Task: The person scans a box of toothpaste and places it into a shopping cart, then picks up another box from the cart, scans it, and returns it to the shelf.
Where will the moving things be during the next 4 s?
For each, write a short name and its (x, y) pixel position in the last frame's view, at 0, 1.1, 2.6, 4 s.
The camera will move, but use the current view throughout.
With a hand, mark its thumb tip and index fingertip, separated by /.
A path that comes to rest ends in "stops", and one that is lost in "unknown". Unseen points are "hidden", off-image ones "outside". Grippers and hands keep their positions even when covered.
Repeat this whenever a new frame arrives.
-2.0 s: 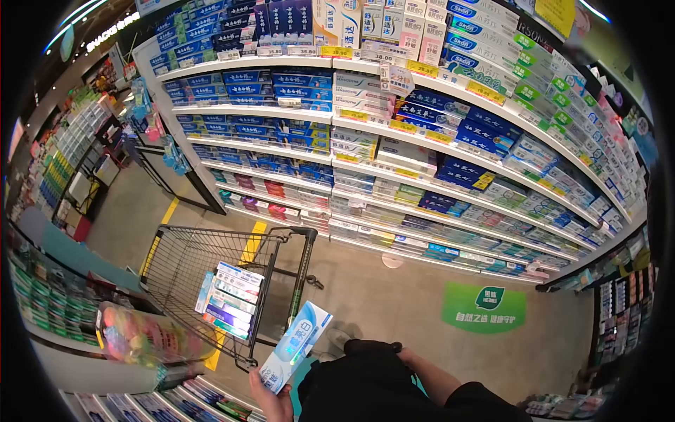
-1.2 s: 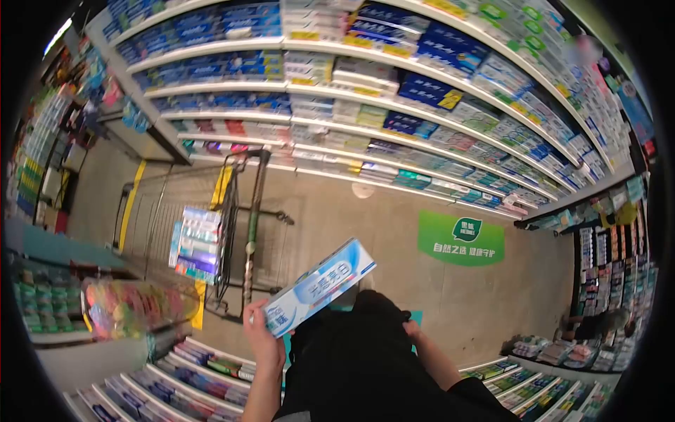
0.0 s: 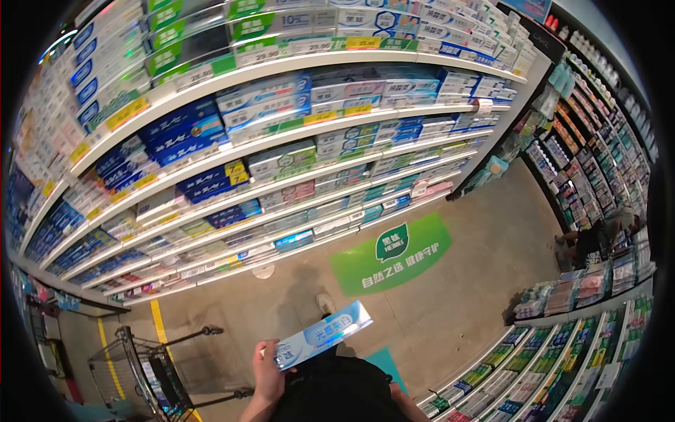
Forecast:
blue and white Heimei toothpaste box: (322, 335) (381, 235) (408, 171) (399, 161)
black handheld barcode scanner: hidden (427, 274) hidden (451, 262)
left hand: (270, 342)/(277, 341) (341, 239)/(345, 243) (388, 176)/(386, 180) (379, 165)/(375, 168)
right hand: (377, 386)/(382, 385) (427, 283)/(429, 285) (453, 259)/(456, 267) (450, 273)/(449, 274)

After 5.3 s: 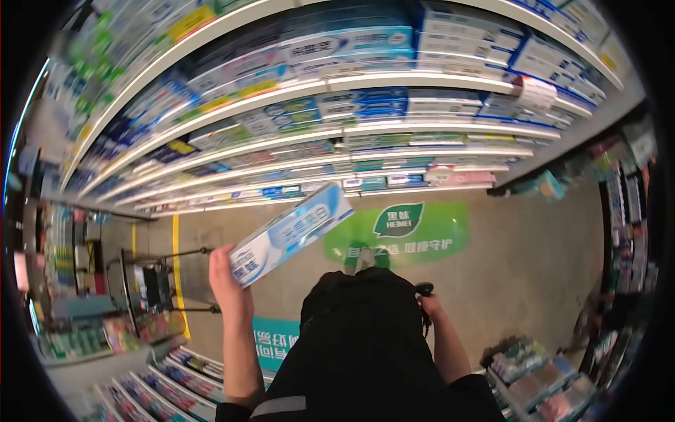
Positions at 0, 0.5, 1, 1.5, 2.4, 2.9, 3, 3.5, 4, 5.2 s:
blue and white Heimei toothpaste box: (290, 235) (340, 314) (418, 325) (485, 312) (391, 358) (316, 381) (307, 381) (265, 355) (225, 321) (146, 311)
black handheld barcode scanner: (424, 290) (468, 329) (494, 325) (527, 287) (491, 296) (455, 316) (450, 315) (404, 298) (403, 334) (229, 353)
left hand: (220, 252)/(233, 248) (282, 336)/(293, 328) (371, 357)/(377, 348) (450, 352)/(451, 342) (348, 395)/(355, 385) (280, 410)/(288, 402) (273, 410)/(281, 401) (235, 387)/(242, 380) (189, 349)/(201, 343) (132, 328)/(138, 325)
right hand: (419, 298)/(419, 303) (459, 340)/(468, 336) (485, 334)/(487, 338) (526, 299)/(526, 297) (487, 303)/(490, 305) (449, 324)/(448, 322) (446, 319)/(443, 321) (398, 309)/(410, 308) (411, 335)/(406, 324) (231, 358)/(226, 347)

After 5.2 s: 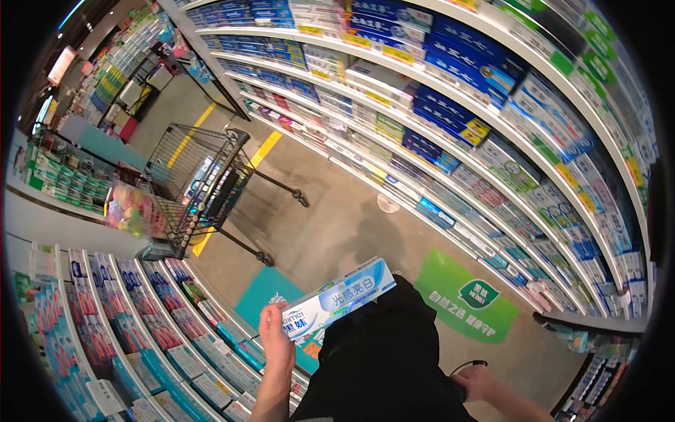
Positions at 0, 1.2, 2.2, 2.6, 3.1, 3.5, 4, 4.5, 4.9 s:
blue and white Heimei toothpaste box: (337, 299) (253, 201) (343, 277) (378, 282) (392, 284) (389, 286) (393, 289) (400, 290) (453, 289)
black handheld barcode scanner: (457, 389) (334, 192) (410, 311) (431, 326) (446, 328) (443, 326) (446, 331) (449, 333) (494, 335)
left hand: (271, 306)/(284, 305) (210, 180)/(223, 186) (211, 183)/(207, 194) (212, 183)/(207, 197) (212, 186)/(206, 198) (208, 185)/(204, 198) (209, 186)/(206, 199) (210, 187)/(206, 200) (228, 179)/(221, 177)
right hand: (454, 394)/(452, 382) (308, 201)/(321, 195) (379, 312)/(399, 299) (405, 323)/(425, 314) (421, 325)/(439, 316) (418, 324)/(435, 314) (420, 328)/(439, 318) (426, 330)/(442, 321) (472, 332)/(489, 322)

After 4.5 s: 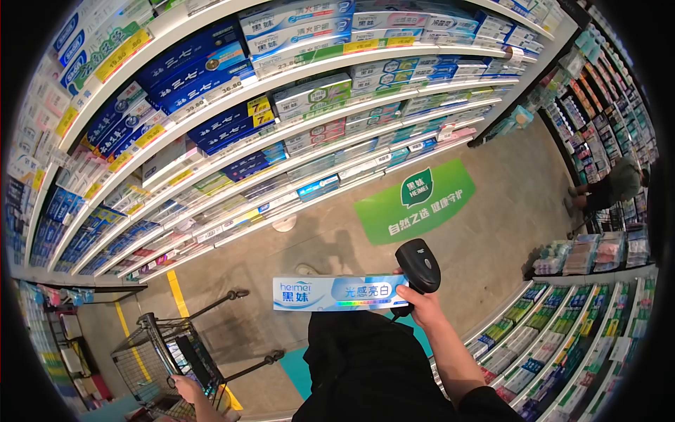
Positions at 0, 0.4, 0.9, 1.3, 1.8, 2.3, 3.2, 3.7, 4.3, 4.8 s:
blue and white Heimei toothpaste box: (341, 292) (372, 244) (394, 152) (416, 99) (390, 63) (430, 31) (423, 18) (418, 16) stops
black handheld barcode scanner: (419, 267) (452, 222) (464, 119) (464, 85) (468, 70) (465, 38) (465, 44) stops
left hand: (172, 374)/(183, 383) (173, 355)/(168, 359) (320, 158)/(321, 138) (376, 101)/(364, 97) (376, 59)/(364, 64) (414, 36)/(392, 29) (409, 19)/(387, 2) (403, 20)/(381, 3) stops
right hand: (398, 290)/(402, 266) (432, 246)/(435, 220) (452, 140)/(449, 120) (461, 96)/(460, 94) (477, 81)/(468, 69) (465, 46)/(463, 41) (461, 53)/(460, 43) (459, 50)/(455, 37) stops

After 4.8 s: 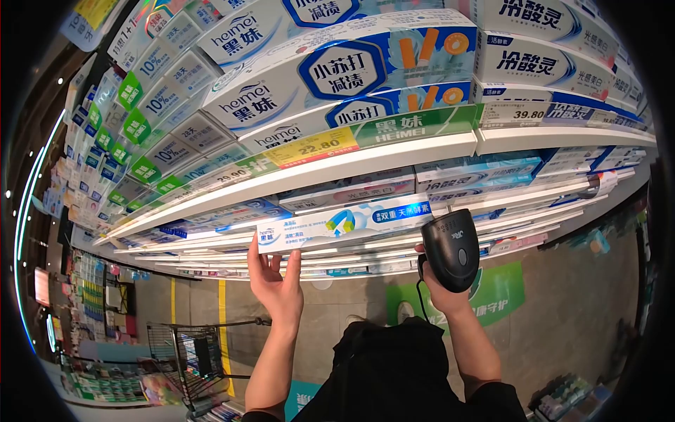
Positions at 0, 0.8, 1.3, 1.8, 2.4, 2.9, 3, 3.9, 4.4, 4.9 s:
blue and white Heimei toothpaste box: (345, 224) (343, 221) (345, 221) (347, 221) (344, 208) (341, 199) (341, 199) (340, 194) (345, 196) (337, 203)
black handheld barcode scanner: (450, 250) (450, 247) (450, 248) (451, 247) (449, 233) (443, 224) (442, 223) (438, 214) (444, 210) (444, 207)
right hand: (429, 267)/(429, 241) (427, 264)/(427, 240) (429, 263)/(428, 241) (429, 263)/(430, 241) (428, 251)/(431, 237) (423, 249)/(430, 230) (421, 249)/(431, 229) (420, 236)/(425, 220) (418, 239)/(434, 207) (424, 229)/(418, 210)

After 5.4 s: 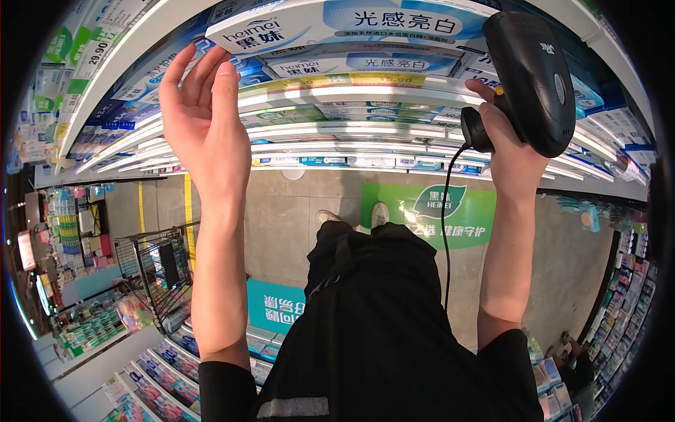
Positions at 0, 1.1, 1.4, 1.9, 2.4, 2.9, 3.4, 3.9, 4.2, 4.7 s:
black handheld barcode scanner: (528, 84) (528, 81) (527, 79) (525, 77) (523, 75) (520, 74) (521, 70) (528, 72) (523, 70) (517, 66)
left hand: (228, 65)/(199, 47) (227, 64)/(203, 46) (222, 67)/(206, 48) (222, 67)/(217, 46) (223, 65)/(221, 44) (228, 66)/(221, 44) (238, 68)/(222, 44) (244, 73)/(229, 47) (245, 75)/(231, 50) (247, 74)/(234, 46)
right hand: (485, 112)/(489, 73) (485, 106)/(489, 72) (484, 106)/(490, 68) (483, 106)/(488, 67) (482, 106)/(487, 69) (478, 103)/(485, 62) (480, 95)/(488, 84) (487, 95)/(502, 47) (480, 101)/(489, 60) (476, 100)/(484, 57)

